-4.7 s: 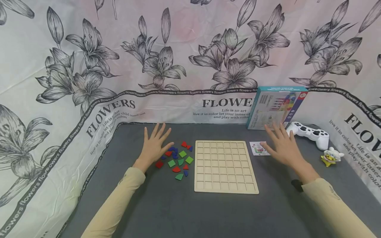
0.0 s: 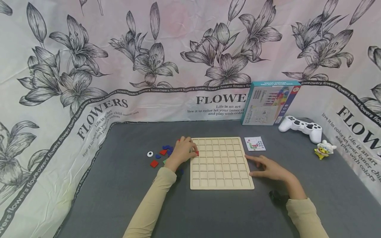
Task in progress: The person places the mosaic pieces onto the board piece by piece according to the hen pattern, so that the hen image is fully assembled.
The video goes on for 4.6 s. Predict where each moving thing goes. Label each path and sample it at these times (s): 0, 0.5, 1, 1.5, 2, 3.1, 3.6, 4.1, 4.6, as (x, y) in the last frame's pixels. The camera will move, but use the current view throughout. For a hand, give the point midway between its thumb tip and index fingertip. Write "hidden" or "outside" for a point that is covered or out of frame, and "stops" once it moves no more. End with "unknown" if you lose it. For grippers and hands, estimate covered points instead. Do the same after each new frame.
red quarter-circle tile: (179, 142) (179, 142) (179, 142) (179, 142) (179, 142) (193, 145) (198, 145) (200, 147) (202, 147)
left hand: (200, 153) (195, 150) (185, 146) (182, 142) (182, 142) (194, 146) (200, 147) stops

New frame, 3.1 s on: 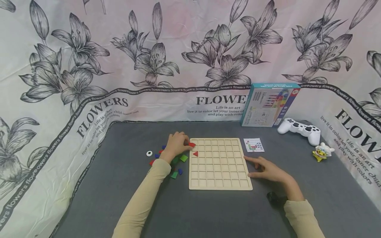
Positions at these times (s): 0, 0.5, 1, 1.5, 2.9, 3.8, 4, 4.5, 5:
red quarter-circle tile: (192, 145) (198, 145) (200, 147) stops
left hand: (194, 146) (200, 147) (201, 149) (202, 148) (183, 149) (157, 152) stops

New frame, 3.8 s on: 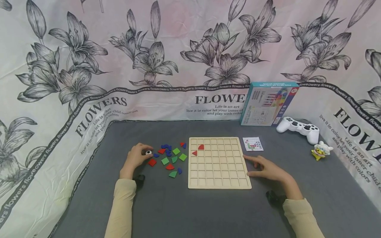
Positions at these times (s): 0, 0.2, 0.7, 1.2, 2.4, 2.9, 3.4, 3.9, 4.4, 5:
round white eye tile: (148, 153) (149, 153) (146, 154) (149, 153) (180, 152) (191, 153) (198, 152) stops
left hand: (156, 151) (154, 152) (151, 154) (154, 153) (184, 152) (195, 153) (203, 152) (205, 152) (205, 153) (194, 151)

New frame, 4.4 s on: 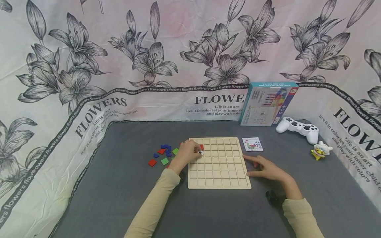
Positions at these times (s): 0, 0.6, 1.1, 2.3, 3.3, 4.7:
green square tile: (165, 161) hidden hidden (167, 160) (191, 160) (201, 160)
left hand: (205, 153) (194, 151) (181, 153) (172, 160) (196, 160) (205, 160)

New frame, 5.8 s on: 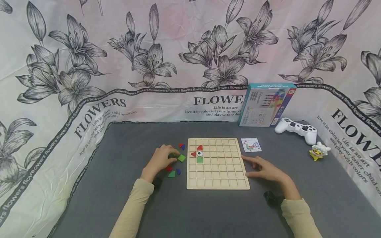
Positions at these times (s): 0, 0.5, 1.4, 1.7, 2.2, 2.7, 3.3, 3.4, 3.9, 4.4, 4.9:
light green square tile: (182, 158) (182, 158) (182, 159) (184, 159) (192, 163) (198, 167) stops
left hand: (182, 157) (179, 161) (185, 158) (187, 159) (196, 163) (202, 167) (205, 168) (205, 168) (194, 163) (181, 161) (178, 161)

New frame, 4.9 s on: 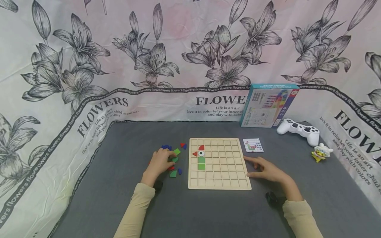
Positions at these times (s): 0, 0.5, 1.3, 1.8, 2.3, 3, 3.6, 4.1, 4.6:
green quarter-circle tile: (175, 159) (177, 159) (195, 168) (200, 173) stops
left hand: (179, 160) (181, 160) (198, 168) (204, 173) (203, 171) (204, 171) (207, 174) (207, 174) (205, 171)

